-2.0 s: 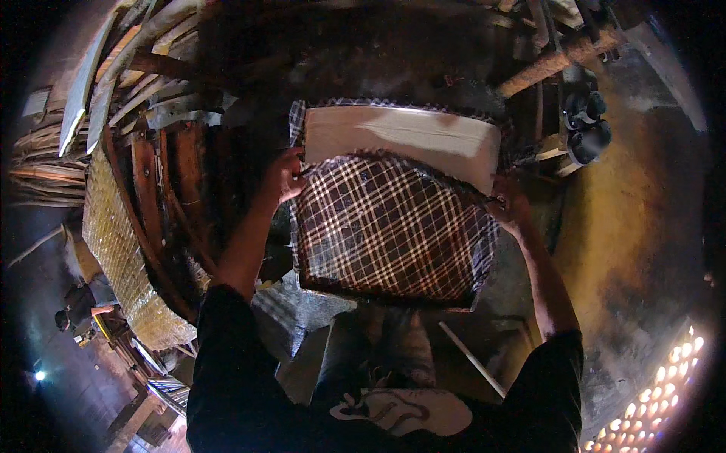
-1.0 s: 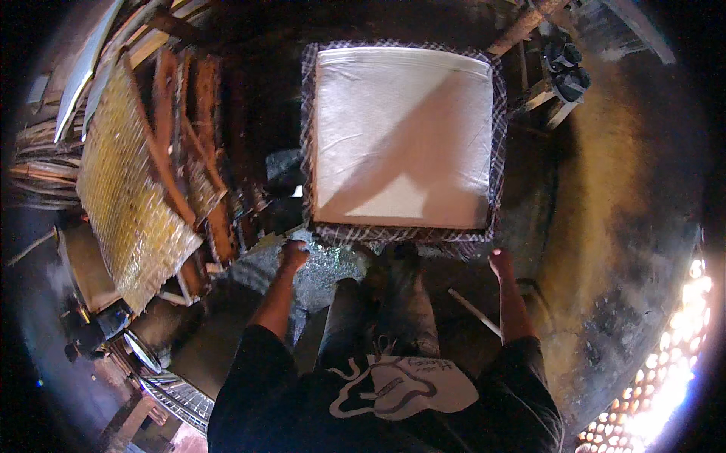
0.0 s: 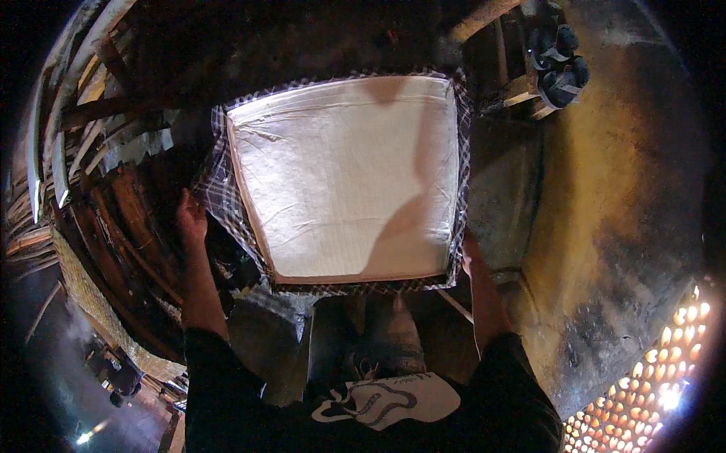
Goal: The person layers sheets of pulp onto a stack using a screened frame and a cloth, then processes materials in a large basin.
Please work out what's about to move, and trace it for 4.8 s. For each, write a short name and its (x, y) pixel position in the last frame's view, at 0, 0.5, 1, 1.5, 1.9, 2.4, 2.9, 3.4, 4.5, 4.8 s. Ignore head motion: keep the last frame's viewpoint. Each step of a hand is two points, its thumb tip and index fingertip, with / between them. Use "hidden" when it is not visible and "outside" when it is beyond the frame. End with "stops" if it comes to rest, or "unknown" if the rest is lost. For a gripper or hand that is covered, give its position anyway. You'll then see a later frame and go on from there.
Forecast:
brown plaid cloth: (225, 198) (471, 234) (330, 305) (330, 305) (330, 305) (330, 305) (330, 305) (330, 305) (330, 305) (234, 192)
wooden board with battens: hidden hidden (248, 282) (253, 292) (256, 299) (299, 315) (371, 225) (353, 189) (360, 170) (367, 195)
left hand: (185, 188)/(195, 184) (249, 254)/(235, 249) (259, 283)/(255, 279) (259, 298)/(257, 293) (261, 306)/(260, 300) (188, 421)/(174, 393) (272, 253)/(267, 245) (256, 206)/(248, 203) (284, 199)/(264, 181) (264, 243)/(261, 238)
right hand: (465, 224)/(459, 225) (496, 259)/(507, 253) (448, 310)/(448, 306) (398, 357)/(403, 348) (390, 365)/(393, 358) (422, 332)/(416, 315) (469, 252)/(473, 249) (455, 205)/(459, 188) (435, 187)/(455, 167) (266, 116)/(250, 104)

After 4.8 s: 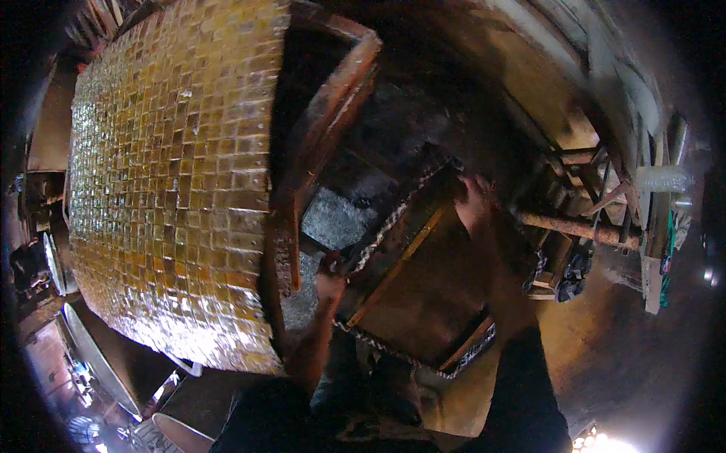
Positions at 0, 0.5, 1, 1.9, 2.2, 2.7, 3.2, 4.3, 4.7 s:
brown plaid cloth: (395, 215) (415, 183) (434, 194) (375, 239) (417, 240) (412, 235) (393, 262) (417, 241) (433, 264)
wooden board with battens: (431, 283) (431, 283) (431, 283) (431, 283) (431, 283) (431, 283) (431, 283) (464, 294) (474, 309)
dark wooden mold tray with grid: (385, 207) (385, 207) (385, 207) (385, 207) (385, 207) (385, 207) (385, 207) (367, 200) (391, 213)
left hand: (341, 262)/(337, 255) (316, 302)/(320, 299) (327, 281)/(333, 279) (333, 294)/(331, 288) (322, 298)/(317, 299) (332, 307)/(329, 299) (361, 346)/(357, 340) (393, 252)/(369, 243) (410, 269)/(385, 263)
right hand: (460, 193)/(462, 176) (434, 117)/(437, 114) (497, 215)/(500, 213) (398, 201)/(404, 195) (453, 268)/(455, 266) (368, 246)/(372, 237) (404, 280)/(401, 273) (460, 348)/(465, 340) (471, 359)/(471, 353)

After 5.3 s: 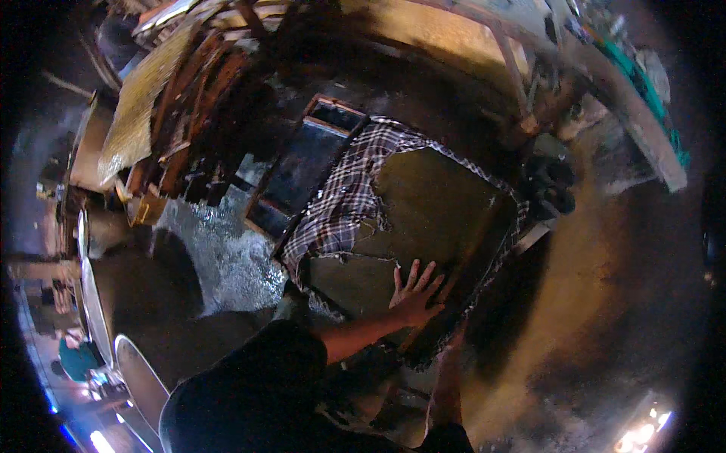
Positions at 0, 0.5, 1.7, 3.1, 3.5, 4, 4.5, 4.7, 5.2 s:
brown plaid cloth: (346, 198) (312, 236) (302, 282) (348, 96) hidden hidden hidden hidden (282, 207)
wooden board with battens: (420, 238) (301, 200) hidden hidden hidden hidden hidden hidden hidden
dark wooden mold tray with grid: (323, 187) (469, 168) (328, 197) (324, 200) (331, 203) (336, 199) (323, 205) (314, 187) (225, 112)
left hand: (443, 307)/(442, 274) (375, 232)/(386, 175) (280, 279)/(272, 260) (259, 149)/(258, 148) (252, 241)/(256, 241) (254, 232)/(261, 238) (245, 231)/(248, 234) (230, 222)/(234, 221) (157, 197)/(179, 180)
right hand: (467, 318)/(458, 308) (377, 262)/(416, 240) (393, 309)/(396, 294) (381, 88)/(389, 83) (424, 193)/(440, 182) (421, 240)/(435, 234) (419, 237)/(430, 230) (423, 236)/(435, 227) (116, 411)/(169, 428)

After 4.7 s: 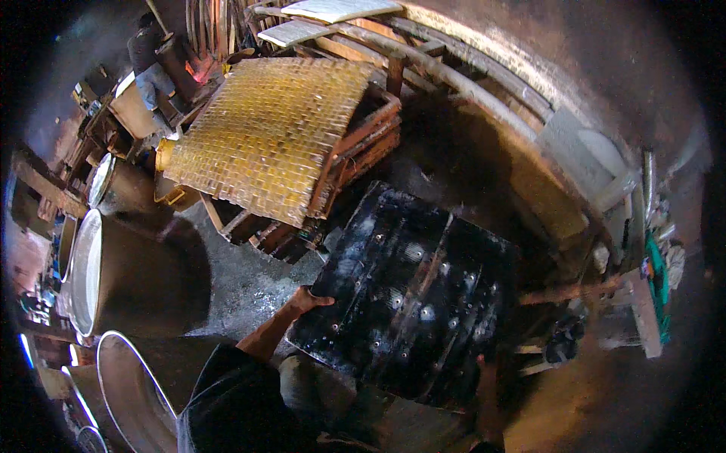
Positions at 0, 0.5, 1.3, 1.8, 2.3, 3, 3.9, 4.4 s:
brown plaid cloth: hidden (391, 310) (391, 310) (391, 310) (391, 310) (401, 311) (389, 310) (428, 290)
dark wooden mold tray with grid: (411, 292) (468, 289) (186, 96) (262, 104) (254, 100) (283, 127) stops
left hand: (332, 303)/(327, 297) (307, 287)/(329, 270) (118, 103)/(133, 92) (203, 150)/(188, 143) (201, 184)/(186, 165) (225, 239)/(217, 225) (307, 329)/(307, 329) (345, 387)/(345, 381)
right hand: (484, 356)/(490, 349) outside (163, 234)/(170, 197) (198, 210)/(195, 192) (331, 335)/(331, 321) (378, 236)/(374, 231) (394, 199)/(394, 193) (493, 186)/(497, 179)

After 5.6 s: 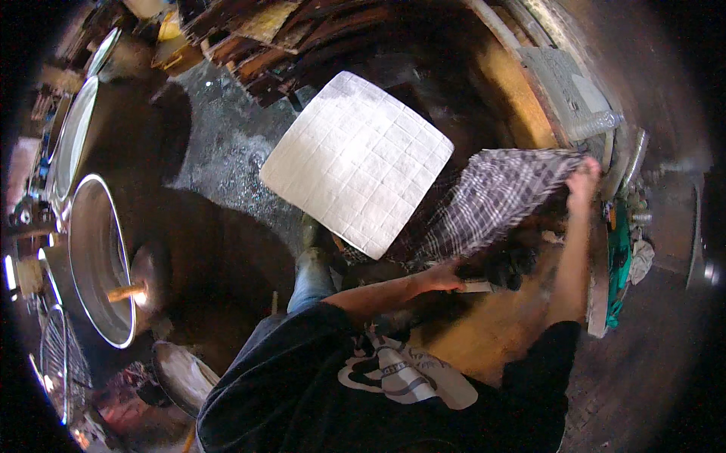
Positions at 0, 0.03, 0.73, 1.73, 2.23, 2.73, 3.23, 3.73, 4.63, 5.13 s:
brown plaid cloth: (493, 202) (491, 199) (453, 212) hidden hidden hidden hidden hidden hidden hidden
white square slab: (357, 162) (357, 162) (356, 183) (364, 177) (361, 156) (236, 134) (172, 154) (172, 142) outside outside
left hand: (469, 285)/(466, 266) (458, 281)/(456, 265) (310, 123)/(305, 115) (318, 136)/(319, 125) (285, 134)/(284, 140) (148, 176)/(153, 180) (111, 205)/(116, 214) (110, 209)/(115, 215) outside outside
right hand: (579, 169)/(585, 159) (562, 174)/(567, 166) (420, 230)/(420, 234) (422, 207)/(425, 205) (447, 164)/(446, 168) (297, 69)/(303, 74) (202, 65)/(205, 68) (201, 62)/(203, 61) outside outside

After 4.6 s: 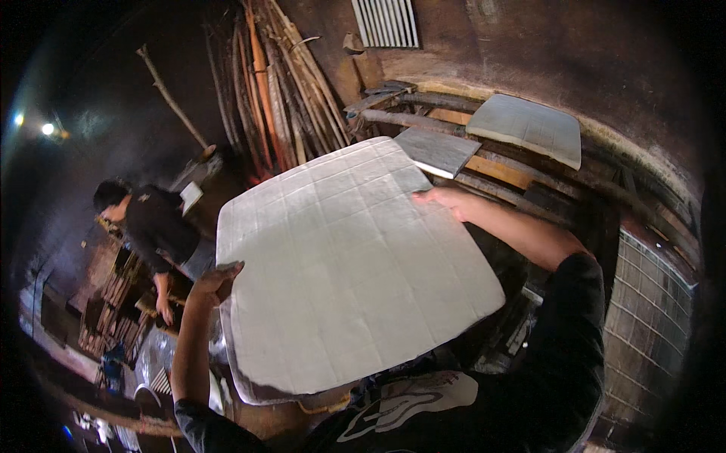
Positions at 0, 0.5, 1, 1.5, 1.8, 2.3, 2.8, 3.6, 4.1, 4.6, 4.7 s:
white square slab: (346, 266) (403, 149) (425, 122) (431, 123) (438, 129) (435, 121) (437, 119) (525, 126) (525, 126) hidden hidden
wooden board with battens: hidden hidden hidden hidden hidden (473, 281) (473, 281) (483, 315) (466, 308) (434, 371) (433, 383)
left hand: (240, 265)/(243, 263) (339, 122)/(339, 128) (382, 93)/(383, 99) (399, 97)/(398, 101) (405, 104)/(407, 106) (409, 97)/(405, 91) (430, 120)/(436, 115) (476, 314)/(492, 315) (464, 294)/(464, 296) (437, 336)/(444, 340) (438, 350)/(447, 349)
right hand: (412, 194)/(408, 206) (462, 113)/(467, 123) (468, 98)/(472, 106) (469, 108)/(476, 119) (474, 110)/(480, 122) (467, 122)/(472, 129) (434, 217)/(440, 224) (300, 306)/(301, 309) (308, 317)/(309, 320) (297, 364)/(300, 364) (293, 385)/(296, 385)

